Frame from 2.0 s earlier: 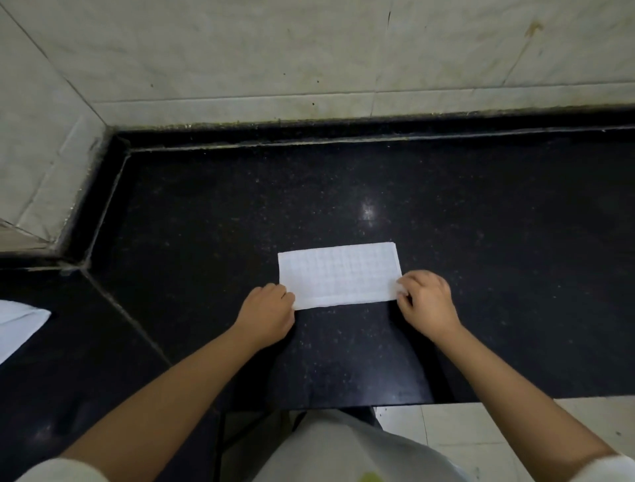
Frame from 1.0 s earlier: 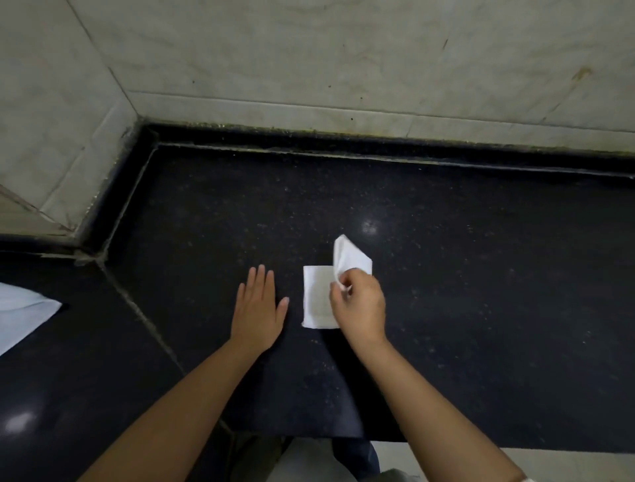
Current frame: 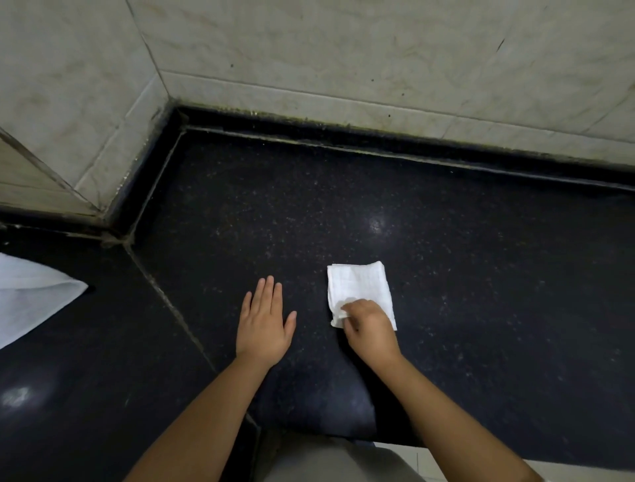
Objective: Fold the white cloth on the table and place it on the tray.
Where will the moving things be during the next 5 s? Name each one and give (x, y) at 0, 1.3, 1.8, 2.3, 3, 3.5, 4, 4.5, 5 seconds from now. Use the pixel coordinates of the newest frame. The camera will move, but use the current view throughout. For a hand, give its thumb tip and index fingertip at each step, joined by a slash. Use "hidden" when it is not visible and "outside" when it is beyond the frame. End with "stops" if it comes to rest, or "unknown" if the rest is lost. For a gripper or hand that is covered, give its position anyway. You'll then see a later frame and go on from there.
white cloth: (360, 291) (389, 295) (359, 288) (367, 282) (365, 292) (364, 292) (552, 380) outside outside
left hand: (296, 309)/(278, 279) (339, 293)/(323, 263) (300, 302)/(283, 275) (302, 303)/(283, 275) (300, 302)/(283, 274) (354, 354)/(350, 330) (502, 346)/(491, 344) outside outside
right hand: (351, 311)/(342, 311) (406, 283)/(403, 291) (353, 304)/(349, 303) (352, 303)/(344, 298) (342, 337)/(345, 315) (401, 337)/(389, 325) (551, 367)/(539, 343) outside outside

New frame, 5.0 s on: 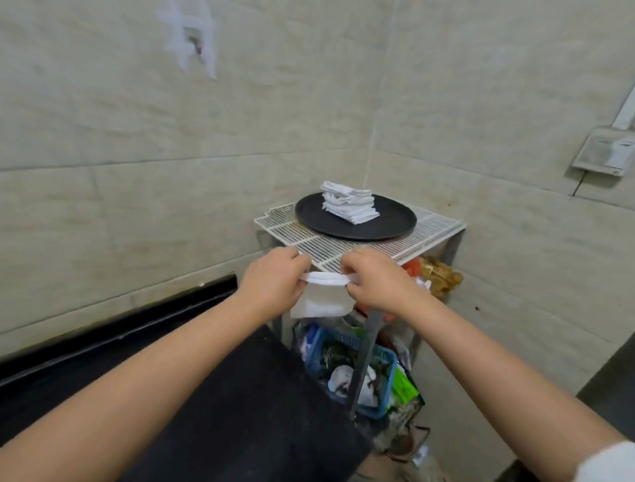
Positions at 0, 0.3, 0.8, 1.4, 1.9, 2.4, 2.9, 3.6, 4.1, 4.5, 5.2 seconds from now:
white cloth: (323, 295) (369, 216) (375, 144) (374, 175) (379, 177) hidden hidden hidden hidden hidden hidden
left hand: (305, 272)/(302, 267) (343, 193)/(342, 190) (337, 165)/(346, 153) (356, 193)/(349, 187) (278, 234)/(253, 221) unknown
right hand: (350, 279)/(344, 275) (385, 204)/(378, 202) (369, 149)/(363, 148) (371, 192)/(364, 190) (301, 214)/(279, 201) unknown

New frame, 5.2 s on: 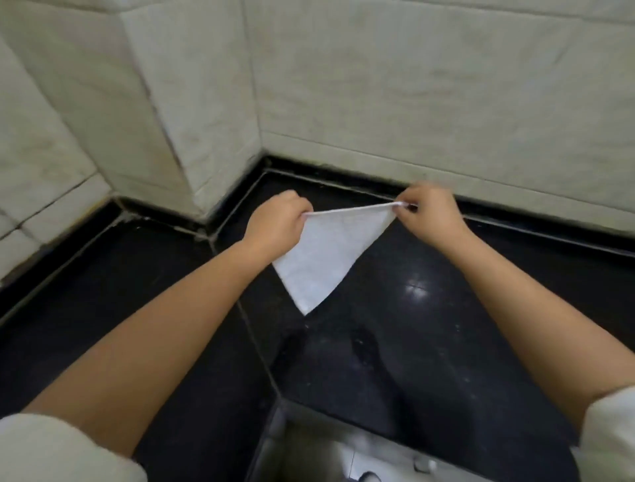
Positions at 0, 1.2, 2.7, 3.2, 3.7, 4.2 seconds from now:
white cloth: (325, 248) (461, 350) (474, 310) (458, 342) (457, 341) (426, 329)
left hand: (303, 206)/(308, 206) (427, 297)/(427, 300) (410, 321)/(408, 316) (434, 333)/(423, 304) (436, 336)/(420, 303) (368, 335)/(344, 307)
right hand: (399, 202)/(395, 204) (531, 355)/(522, 358) (540, 363)/(539, 354) (514, 370)/(533, 378) (513, 365)/(514, 372) (405, 342)/(404, 344)

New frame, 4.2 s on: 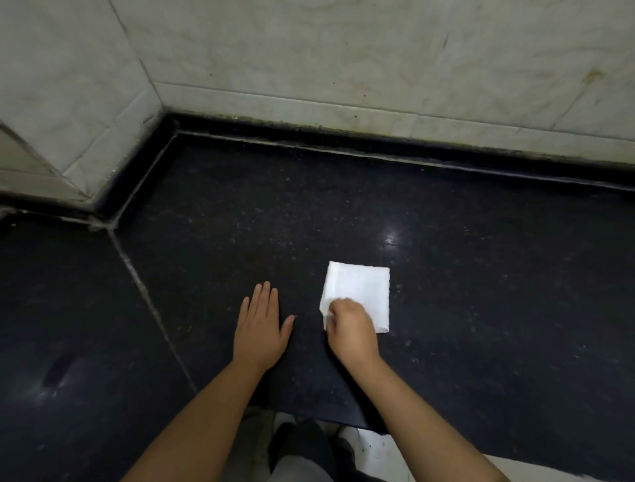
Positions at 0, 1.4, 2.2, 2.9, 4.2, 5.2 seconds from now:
white cloth: (357, 295) (356, 294) (354, 298) (412, 300) hidden outside
left hand: (290, 314)/(270, 284) (290, 312)/(271, 282) (299, 312)/(290, 298) (378, 309)/(382, 306) unknown
right hand: (335, 313)/(334, 316) (316, 305)/(324, 301) (375, 336)/(365, 319) (443, 321)/(432, 312) unknown

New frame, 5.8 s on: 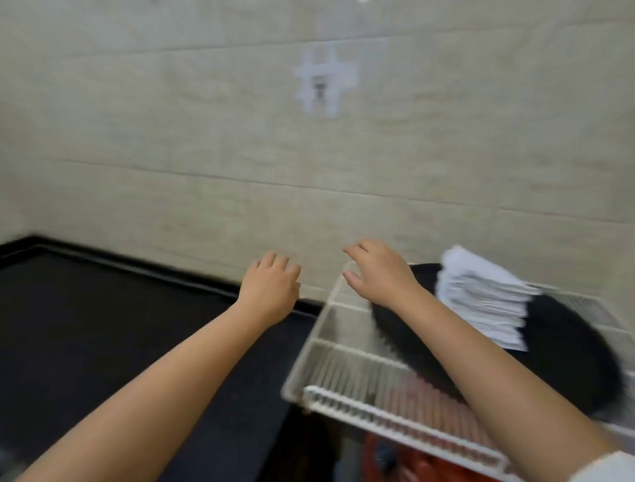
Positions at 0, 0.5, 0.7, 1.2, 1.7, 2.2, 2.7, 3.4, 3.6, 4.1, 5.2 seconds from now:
left hand: (299, 277)/(297, 259) outside outside unknown
right hand: (344, 266)/(346, 246) outside outside outside unknown

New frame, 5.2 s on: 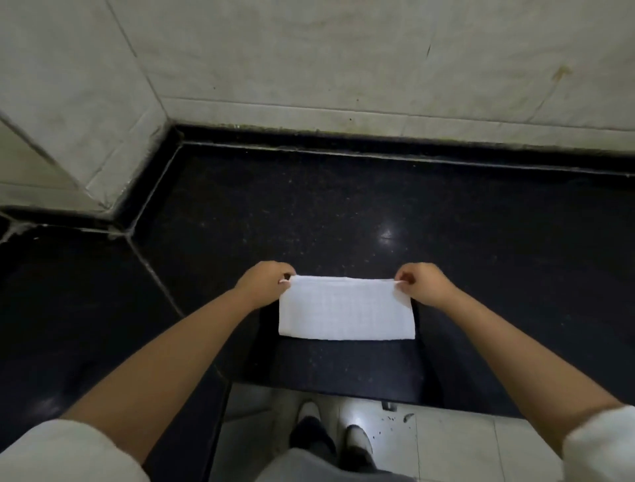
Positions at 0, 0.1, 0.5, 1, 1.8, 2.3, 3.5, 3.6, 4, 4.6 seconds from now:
white cloth: (345, 308) (347, 306) (348, 307) (361, 231) (359, 281) (328, 268) (344, 286) (376, 295) outside outside
left hand: (286, 278)/(292, 277) (293, 271)/(297, 265) (298, 272)/(303, 261) (299, 260)/(298, 263) (336, 277)/(322, 250) (265, 280)/(248, 261) (327, 307)/(329, 311) (354, 304)/(355, 309) (625, 380)/(628, 378) outside
right hand: (401, 281)/(396, 282) (402, 277)/(398, 279) (401, 280)/(396, 274) (431, 266)/(424, 268) (412, 296)/(412, 305) (320, 285)/(317, 281) (375, 317)/(367, 317) (413, 316)/(401, 310) outside outside

